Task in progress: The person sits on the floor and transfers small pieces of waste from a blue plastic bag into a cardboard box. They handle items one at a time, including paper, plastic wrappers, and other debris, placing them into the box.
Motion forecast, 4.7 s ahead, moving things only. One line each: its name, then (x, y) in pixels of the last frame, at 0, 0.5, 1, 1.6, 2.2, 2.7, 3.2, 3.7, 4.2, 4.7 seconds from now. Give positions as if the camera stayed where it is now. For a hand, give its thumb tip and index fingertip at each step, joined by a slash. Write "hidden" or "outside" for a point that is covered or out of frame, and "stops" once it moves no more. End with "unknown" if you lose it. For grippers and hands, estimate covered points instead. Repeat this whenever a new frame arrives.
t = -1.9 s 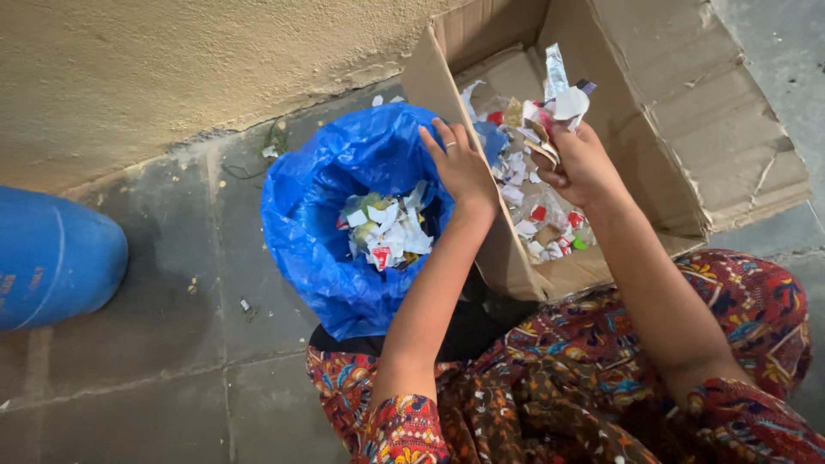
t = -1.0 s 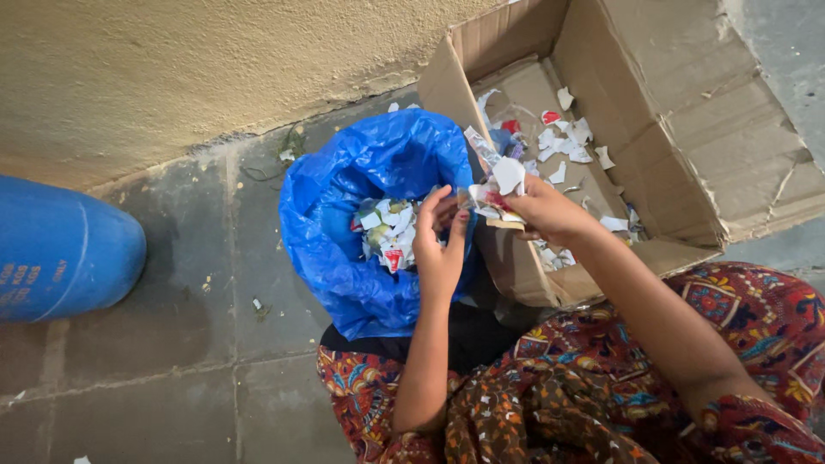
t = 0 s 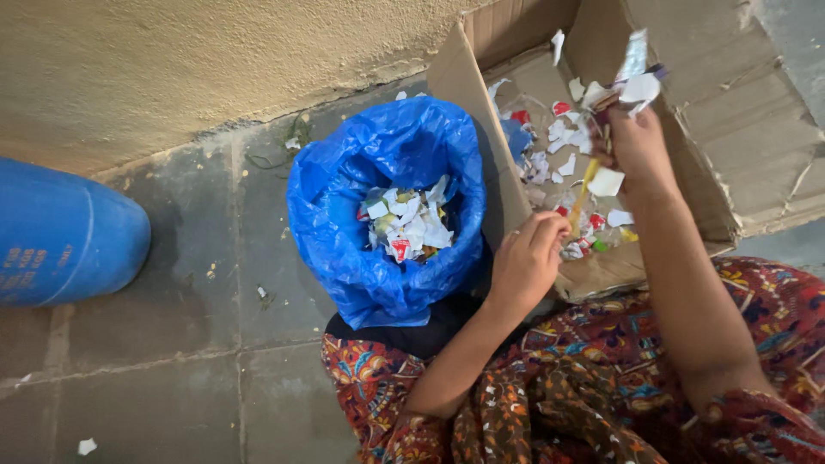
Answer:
bunch of paper scraps and wrappers: (624, 93) (610, 106) (572, 120) (521, 161) (573, 120) (504, 179) (504, 183) (518, 170) (497, 190) (500, 186)
yellowish clear wrapper: (583, 196) (471, 214) (361, 232) (374, 231) stops
silver and blue wrapper strip: (634, 55) (611, 60) (570, 75) (511, 123) (573, 79) (484, 150) (483, 156) (499, 140) (472, 170) (479, 161)
left hand: (560, 238)/(561, 228) (391, 205)/(376, 194) (431, 206)/(431, 199) (505, 219)/(498, 208) (391, 217)/(389, 202) (466, 205)/(456, 198) (466, 205)/(458, 200) (428, 198)/(418, 191) (478, 206)/(464, 193) (418, 199)/(409, 187)
right hand: (607, 108)/(599, 105) (594, 120)/(583, 112) (550, 136)/(543, 130) (506, 174)/(504, 173) (547, 137)/(544, 131) (488, 195)/(487, 198) (484, 201)/(486, 203) (495, 185)/(494, 182) (491, 209)/(486, 206) (481, 199)/(475, 196)

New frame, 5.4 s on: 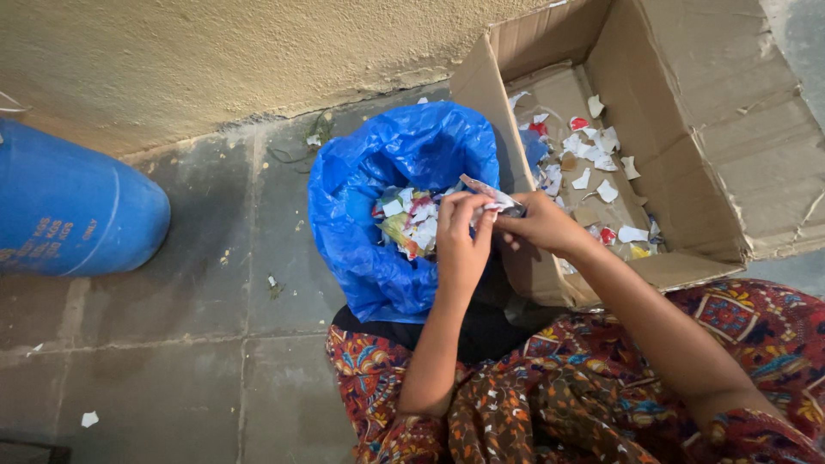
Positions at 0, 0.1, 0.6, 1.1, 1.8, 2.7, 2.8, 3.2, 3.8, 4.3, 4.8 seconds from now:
bunch of paper scraps and wrappers: (496, 201) (495, 202) (518, 182) (517, 180) (516, 181) (506, 192) (512, 184) (495, 217) (528, 192) (522, 216) hidden
silver and blue wrapper strip: (483, 191) (483, 189) (514, 169) (513, 167) (514, 165) (496, 181) (502, 175) (493, 215) (454, 215) (424, 215) (424, 215)
left hand: (490, 211)/(486, 200) (482, 209)/(479, 200) (435, 200)/(419, 178) (456, 199)/(424, 174) (460, 200)/(454, 196) (464, 205)/(458, 192) (446, 202)/(439, 187) (480, 207)/(474, 196) (481, 211)/(469, 192) (512, 218)/(505, 206) (441, 199)/(436, 182)
right hand: (491, 219)/(495, 227) (488, 222)/(490, 227) (506, 198)/(501, 195) (508, 198)/(502, 195) (508, 195)/(501, 192) (498, 205)/(486, 197) (502, 201)/(489, 198) (493, 229)/(489, 223) (532, 171)/(505, 182) (535, 171)/(493, 180) (582, 162)/(592, 153)

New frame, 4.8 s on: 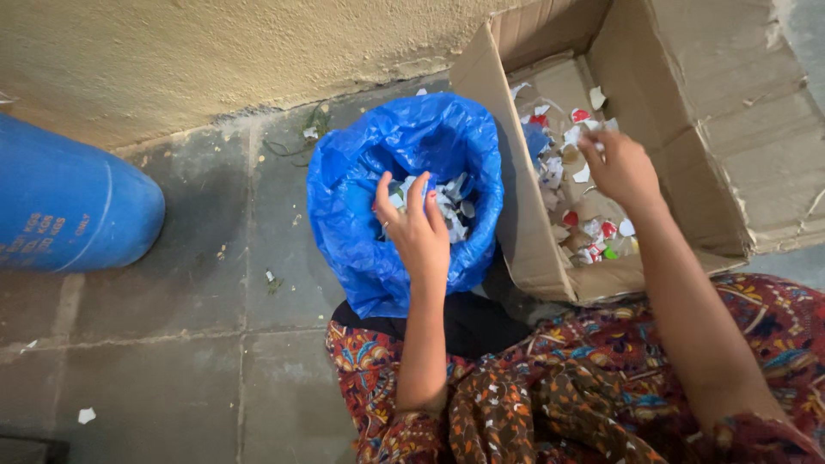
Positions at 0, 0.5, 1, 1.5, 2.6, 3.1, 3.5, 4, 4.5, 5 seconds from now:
bunch of crumpled white paper and plastic: hidden hidden (548, 172) (591, 157) (558, 185) (582, 166) (599, 158) (590, 164) (588, 168) (566, 177)
small brown cardboard piece: hidden hidden hidden (647, 143) (610, 160) (647, 142) hidden hidden hidden hidden
left hand: (437, 193)/(431, 176) (452, 188)/(439, 168) (476, 193)/(467, 178) (578, 234)/(573, 197) (528, 189)/(534, 168) (549, 210)/(537, 179) (462, 193)/(452, 173) (496, 195)/(479, 167) (488, 195)/(484, 182) (533, 217)/(561, 186)
right hand: (577, 153)/(586, 144) (555, 257)/(531, 223) (549, 203)/(543, 184) (597, 163)/(608, 145) (568, 182)/(571, 170) (599, 164)/(605, 149) (616, 157)/(625, 142) (607, 161)/(604, 149) (599, 165)/(602, 153) (575, 180)/(577, 166)

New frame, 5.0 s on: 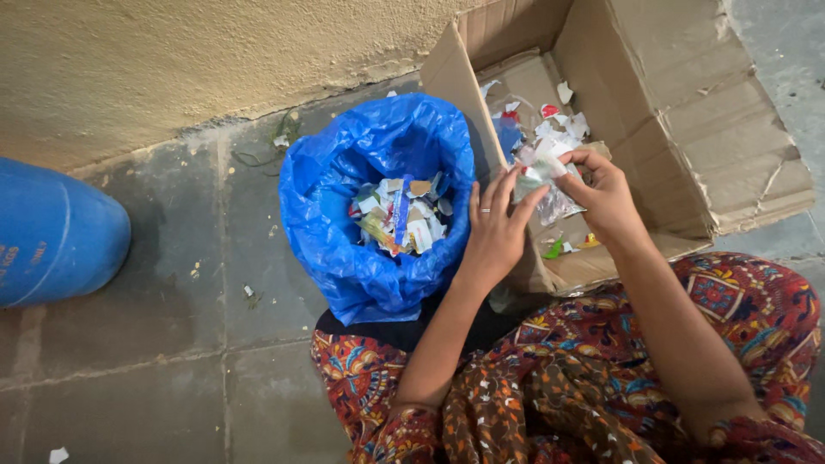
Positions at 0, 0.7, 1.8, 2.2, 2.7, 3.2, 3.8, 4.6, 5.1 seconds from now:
cardboard box: (594, 131) (594, 131) (594, 131) (594, 131) (604, 136) (608, 139) (612, 146) (608, 153) (608, 153)
bunch of crumpled white paper and plastic: (548, 174) (581, 164) (573, 154) (584, 140) (582, 144) (588, 141) (581, 158) (550, 201) (561, 194)
textured translucent plastic piece: hidden hidden (562, 139) (575, 124) (572, 130) (580, 127) (574, 147) (544, 196) (553, 192)
small brown cardboard piece: hidden (627, 137) (626, 141) (650, 122) (640, 126) (653, 126) (636, 139) hidden hidden
left hand: (518, 215)/(544, 183) (442, 186)/(429, 178) (543, 212)/(540, 184) (495, 269)/(493, 268) (538, 304)/(527, 295) (536, 307)/(516, 279) (545, 293)/(542, 282) (564, 312)/(577, 299) (575, 307)/(586, 300)
right hand: (558, 177)/(559, 162) (585, 161)/(592, 150) (584, 158)/(589, 149) (603, 144)/(611, 136) (596, 148)/(604, 140) (606, 144)/(614, 137) (597, 164)/(601, 154) (561, 213)/(551, 208) (576, 200)/(564, 193)

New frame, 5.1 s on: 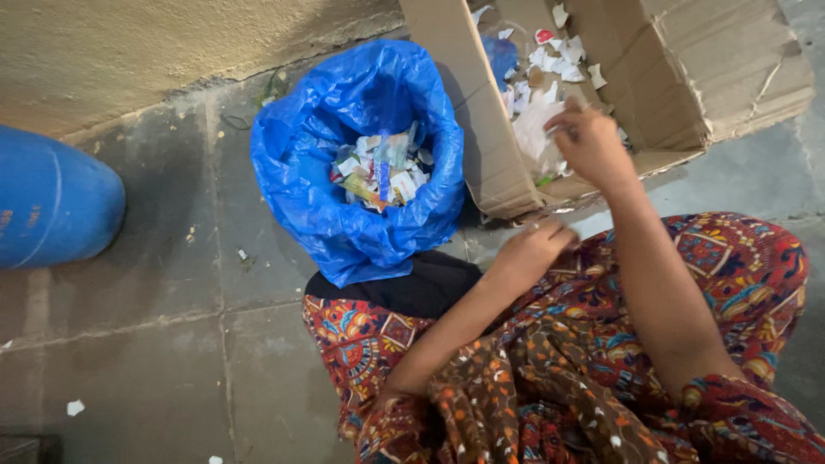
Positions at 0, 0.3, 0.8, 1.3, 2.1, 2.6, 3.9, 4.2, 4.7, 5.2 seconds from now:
cardboard box: (586, 73) (586, 73) (586, 73) (586, 73) (596, 60) (591, 73) stops
bunch of crumpled white paper and plastic: (544, 129) (545, 124) (552, 121) (553, 119) (555, 108) (542, 125) (527, 132) (553, 116) (523, 131) (532, 125)
textured translucent plastic piece: (535, 126) (541, 121) (549, 116) (550, 111) (550, 98) (487, 108) (336, 122) stops
green and silver wrapper: hidden hidden hidden hidden (570, 133) (555, 134) (514, 140) (422, 130) (350, 163) (350, 163)
small brown cardboard piece: hidden (588, 102) (591, 98) (591, 96) (599, 78) (571, 75) (547, 112) (562, 103) (534, 119) (536, 117)
left hand: (556, 246)/(567, 238) (537, 211)/(543, 193) (538, 265)/(545, 257) (490, 265)/(490, 264) (539, 214)/(539, 196) (536, 186)/(522, 145) (516, 157)/(499, 143) (418, 161)/(418, 149) (509, 161)/(490, 134) (461, 154)/(461, 143)
right hand: (558, 135)/(547, 127) (571, 123)/(561, 117) (575, 126)/(563, 118) (575, 125)/(562, 118) (577, 108)/(570, 88) (553, 111)/(573, 29) (527, 130)/(531, 114) (539, 117)/(543, 106) (514, 138)/(516, 124) (515, 134)/(517, 123)

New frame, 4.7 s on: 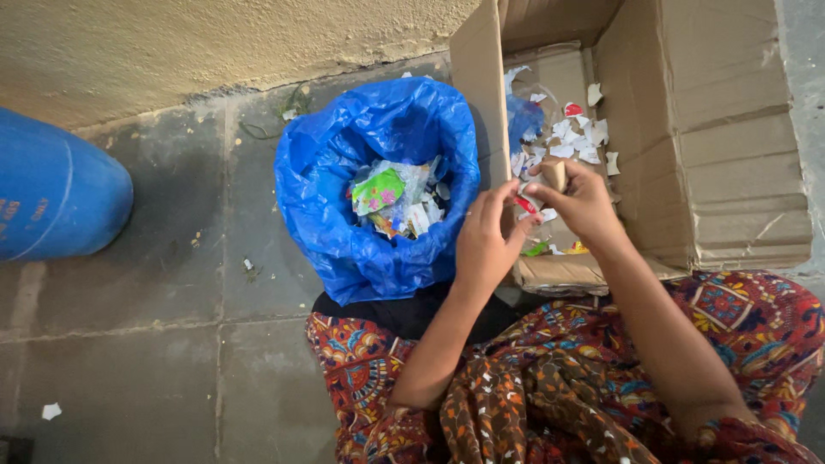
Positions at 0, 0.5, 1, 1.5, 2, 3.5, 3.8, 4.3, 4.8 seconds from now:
small brown cardboard piece: (554, 174) (556, 172) (540, 185) (542, 184) (559, 173) (429, 183) stops
left hand: (528, 212)/(513, 185) (481, 199)/(482, 188) (498, 211)/(499, 195) (501, 211)/(506, 202) (418, 195)/(423, 179) (421, 186)/(399, 168) (416, 181)/(386, 163) (431, 187)/(417, 171) (438, 189)/(422, 172)
right hand: (532, 187)/(535, 174) (534, 184)/(536, 173) (521, 197)/(521, 185) (522, 196)/(524, 186) (543, 176)/(532, 166) (515, 189)/(539, 159) (442, 166)/(448, 123) (512, 167)/(511, 127) (540, 136)/(543, 113)

